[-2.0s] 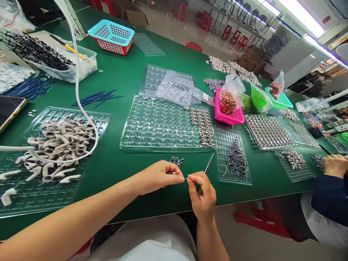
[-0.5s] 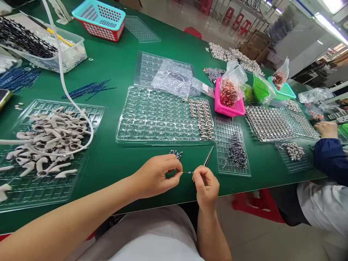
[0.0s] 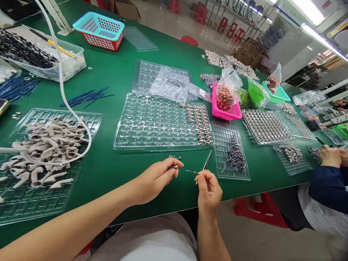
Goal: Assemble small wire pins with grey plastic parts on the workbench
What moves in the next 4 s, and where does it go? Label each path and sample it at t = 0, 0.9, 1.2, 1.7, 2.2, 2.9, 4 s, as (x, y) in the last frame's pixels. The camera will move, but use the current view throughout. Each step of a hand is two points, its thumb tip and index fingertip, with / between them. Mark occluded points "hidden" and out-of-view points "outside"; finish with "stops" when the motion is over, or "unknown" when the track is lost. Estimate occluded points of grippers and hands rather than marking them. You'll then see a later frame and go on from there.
small circuit pin with thin wire: (194, 172) (192, 173) (191, 172) (189, 173) (188, 174) (186, 175) hidden
grey curved plastic shell: (175, 167) (180, 171) (180, 170) (181, 170) (184, 172) (184, 175) (186, 177)
left hand: (178, 169)/(183, 170) (183, 172)/(185, 171) (183, 171)/(184, 169) (183, 172)/(183, 170) (183, 174)/(185, 171) (182, 176)/(186, 175) (183, 181)/(189, 178)
right hand: (201, 176)/(198, 178) (198, 178)/(195, 179) (197, 178)/(195, 179) (194, 179)/(192, 180) (192, 179)/(190, 179) (189, 180)/(187, 176) (188, 181)/(187, 178)

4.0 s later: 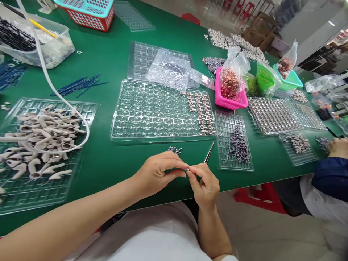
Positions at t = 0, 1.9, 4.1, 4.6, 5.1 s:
left hand: (184, 173)/(190, 169) (110, 130)/(116, 123) (173, 145)/(174, 151) (174, 149)/(172, 150) (173, 150)/(172, 151)

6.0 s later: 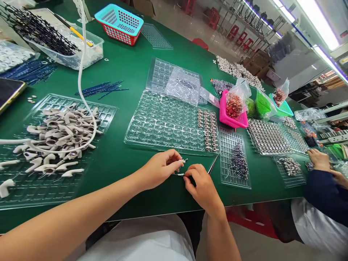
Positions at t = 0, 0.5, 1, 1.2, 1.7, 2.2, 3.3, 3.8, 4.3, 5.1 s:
grey curved plastic shell: (182, 162) (181, 164) (181, 162) hidden hidden hidden hidden hidden hidden (187, 172)
small circuit pin with thin wire: (181, 175) (190, 176) (197, 168) (195, 171) (190, 179) (192, 180) (191, 181) (192, 179) (193, 179) (200, 178)
left hand: (184, 162)/(182, 164) (185, 164)/(184, 166) (184, 162)/(185, 162) (179, 160)/(182, 163) (190, 181)/(184, 186) (188, 177)/(183, 183) (192, 179)/(183, 182) (190, 178)/(183, 180) (185, 178)/(184, 184) (189, 171)/(190, 174)
right hand: (188, 176)/(184, 178) (197, 178)/(192, 177) (202, 174)/(200, 172) (199, 179)/(198, 176) (193, 185)/(193, 184) (193, 185)/(197, 179) (194, 184)/(194, 181) (196, 183)/(196, 181) (199, 182)/(197, 184) (204, 185)/(202, 184)

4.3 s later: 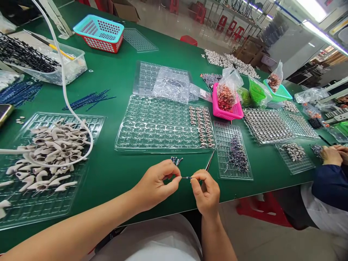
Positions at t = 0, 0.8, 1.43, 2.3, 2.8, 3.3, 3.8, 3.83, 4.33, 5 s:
grey curved plastic shell: hidden (180, 172) (182, 172) (184, 175) (185, 176) (186, 179) (187, 180) (187, 180) (185, 181) (188, 176)
small circuit pin with thin wire: (188, 178) (195, 176) (193, 176) (189, 177) (189, 177) hidden hidden hidden hidden hidden
left hand: (178, 178)/(178, 184) (182, 171)/(184, 173) (183, 171)/(185, 171) (185, 175)/(185, 174) (184, 177)/(185, 175) (184, 179)/(187, 179) (185, 182)/(188, 180) (185, 182)/(188, 180) (184, 183)/(187, 180) (181, 176)/(185, 177)

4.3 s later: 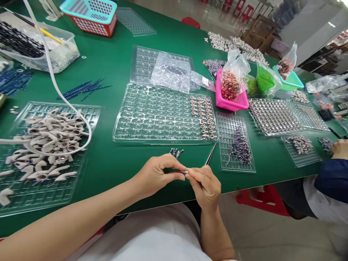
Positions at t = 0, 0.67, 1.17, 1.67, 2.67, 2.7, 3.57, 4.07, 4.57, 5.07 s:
grey curved plastic shell: (185, 173) (188, 168) (166, 158) hidden hidden hidden hidden hidden hidden hidden
small circuit pin with thin wire: hidden hidden hidden hidden hidden hidden hidden (188, 162) (190, 161) (183, 170)
left hand: (184, 175)/(187, 172) (180, 168)/(185, 169) (156, 160)/(157, 162) unknown
right hand: (189, 175)/(188, 172) (192, 171)/(191, 174) (191, 177)/(189, 174) (191, 178)/(187, 177) (193, 178)/(188, 180) (193, 178)/(188, 180) (184, 155)/(180, 155) (195, 165)/(192, 164) (193, 166)/(192, 159) (184, 176)/(183, 168)

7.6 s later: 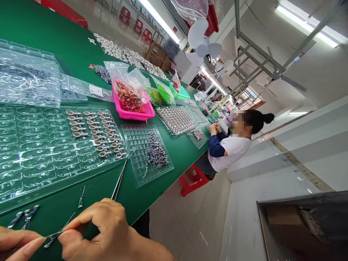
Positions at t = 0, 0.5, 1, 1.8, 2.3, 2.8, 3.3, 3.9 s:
grey curved plastic shell: hidden hidden hidden hidden hidden hidden (11, 239) (33, 237)
small circuit pin with thin wire: (57, 234) (62, 231) (63, 233) (54, 239) (59, 240) (88, 215) (85, 215) (81, 218)
small circuit pin with thin wire: (50, 241) (49, 241) (23, 249) outside outside outside outside hidden
right hand: (57, 236)/(62, 238) (65, 234)/(73, 233) (80, 229)/(75, 234) (76, 233)/(63, 234) (79, 232)/(73, 234) (100, 213)/(95, 215) (98, 213)/(94, 215) (94, 218)/(91, 219)

